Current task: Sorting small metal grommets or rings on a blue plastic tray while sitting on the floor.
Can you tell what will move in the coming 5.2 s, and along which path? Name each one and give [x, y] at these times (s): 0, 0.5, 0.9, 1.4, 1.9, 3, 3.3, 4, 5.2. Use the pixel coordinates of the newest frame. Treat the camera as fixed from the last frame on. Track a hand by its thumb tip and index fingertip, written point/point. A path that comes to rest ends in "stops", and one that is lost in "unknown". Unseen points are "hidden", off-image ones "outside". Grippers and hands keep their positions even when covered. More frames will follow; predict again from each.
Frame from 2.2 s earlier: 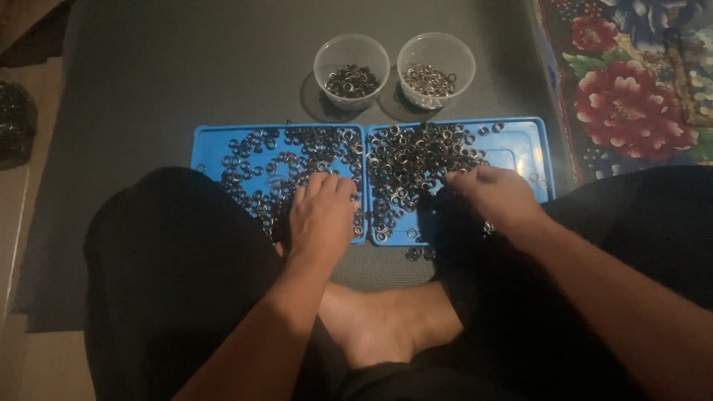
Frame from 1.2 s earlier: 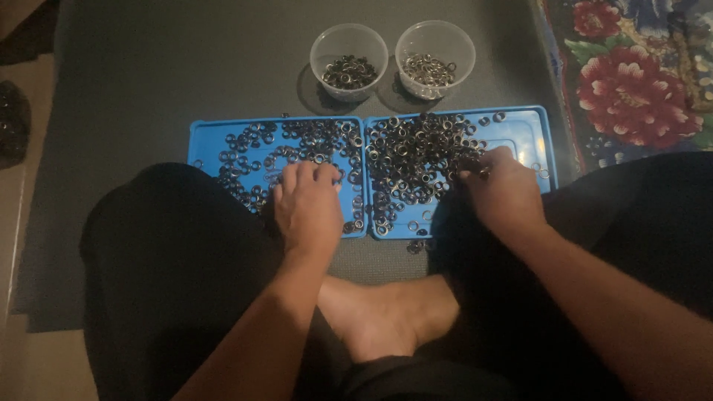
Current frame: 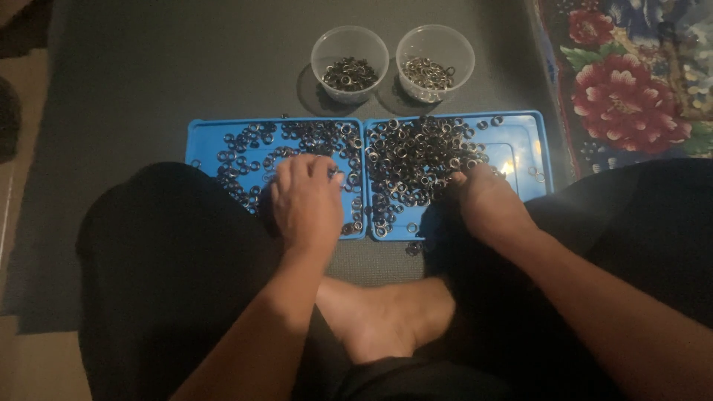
left hand: [337, 175]/[331, 169] [330, 184]/[324, 176] [321, 175]/[323, 166] [319, 179]/[324, 166] [329, 177]/[328, 181] [323, 174]/[321, 175] [356, 188]/[345, 175] [350, 189]/[341, 186] [334, 198]/[338, 190]
right hand: [458, 176]/[468, 186] [477, 150]/[460, 164] [479, 155]/[489, 165] [469, 173]/[474, 175] [478, 181]/[477, 174] [457, 182]/[466, 179] [454, 182]/[460, 172] [453, 192]/[454, 185] [451, 181]/[457, 180]

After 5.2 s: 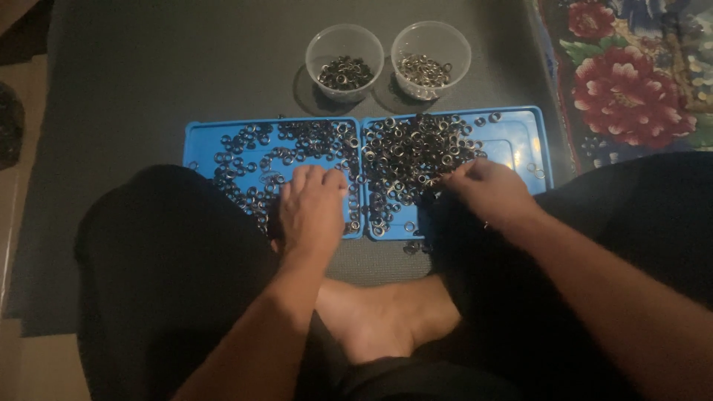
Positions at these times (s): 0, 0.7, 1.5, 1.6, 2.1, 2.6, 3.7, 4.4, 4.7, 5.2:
left hand: [335, 199]/[339, 191] [361, 196]/[355, 184] [363, 191]/[357, 183] [357, 189]/[353, 183] [346, 194]/[340, 191] [343, 189]/[343, 190] [348, 203]/[345, 200] [361, 203]/[359, 197] [349, 194]/[349, 196] [341, 186]/[338, 169]
right hand: [452, 181]/[458, 180] [475, 169]/[461, 172] [462, 167]/[459, 173] [459, 163]/[464, 169] [448, 199]/[452, 191] [454, 205]/[454, 193] [440, 200]/[450, 194] [436, 213]/[436, 205] [454, 182]/[464, 179] [455, 190]/[462, 186]

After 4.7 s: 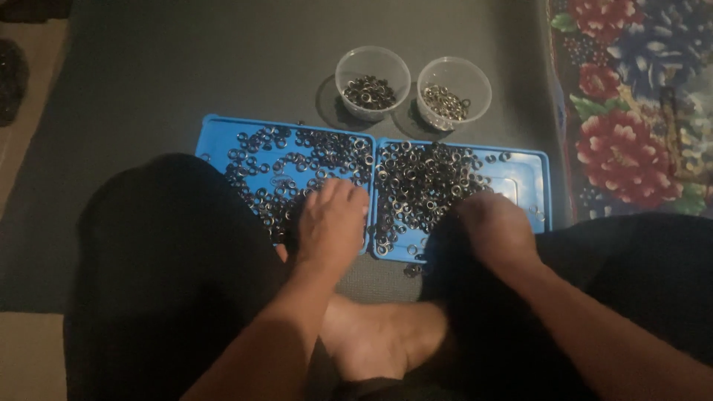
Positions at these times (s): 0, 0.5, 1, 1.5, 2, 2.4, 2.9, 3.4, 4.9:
left hand: [362, 206]/[361, 208] [355, 197]/[354, 180] [353, 197]/[347, 191] [349, 197]/[333, 196] [329, 185]/[313, 179] [360, 207]/[351, 202] [338, 199]/[339, 186] [337, 198]/[348, 182] [410, 224]/[412, 204]
right hand: [460, 210]/[469, 209] [461, 217]/[467, 215] [467, 211]/[478, 214] [462, 226]/[478, 227] [465, 214]/[470, 223] [468, 225]/[479, 228] [473, 218]/[471, 224] [468, 222]/[471, 221] [473, 178]/[484, 199]

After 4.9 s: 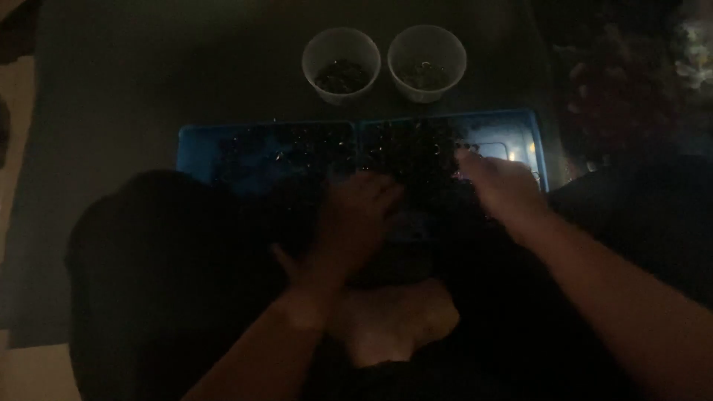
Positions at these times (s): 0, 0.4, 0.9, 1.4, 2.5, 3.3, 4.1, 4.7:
left hand: [398, 211]/[397, 191] [393, 213]/[395, 201] [385, 198]/[374, 185] [332, 185]/[323, 178] [330, 191]/[330, 188] [330, 192]/[329, 192] [326, 176]/[327, 165] [369, 193]/[363, 175]
right hand: [455, 156]/[473, 175] [445, 214]/[453, 202] [477, 178]/[494, 176] [468, 189]/[476, 191] [551, 186]/[552, 183] [528, 187]/[542, 186] [489, 165]/[481, 153] [495, 162]/[510, 163]

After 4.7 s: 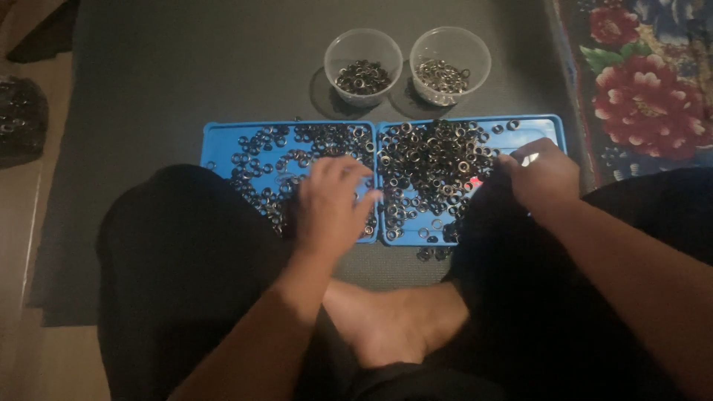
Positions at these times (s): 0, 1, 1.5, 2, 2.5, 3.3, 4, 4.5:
small bunch of dark metal grommets: [433, 253] [441, 249] [439, 247] [434, 212] hidden hidden hidden hidden
left hand: [375, 194]/[370, 176] [439, 264]/[457, 254] [430, 253]/[435, 253] [428, 219]/[436, 214] [350, 266]/[345, 227] [339, 220]/[337, 197] [317, 232]/[314, 234] [356, 248]/[359, 228]

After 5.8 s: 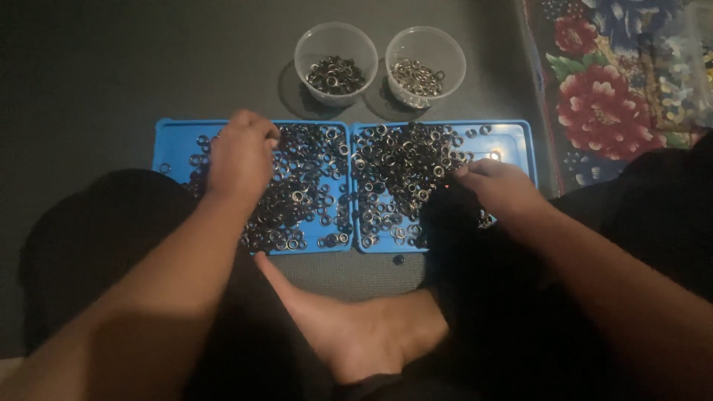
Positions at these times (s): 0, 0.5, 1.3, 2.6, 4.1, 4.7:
silver metal ring: [458, 174] [449, 165] [402, 70] hidden hidden hidden
left hand: [272, 145]/[274, 141] [317, 164]/[314, 157] [312, 175]/[322, 161] [381, 226]/[380, 219] [375, 231]/[375, 218] [371, 233]/[371, 207]
right hand: [459, 170]/[465, 171] [463, 162]/[454, 166] [424, 70]/[408, 70] [429, 212]/[423, 209] [473, 177]/[485, 167] [510, 192]/[491, 182]

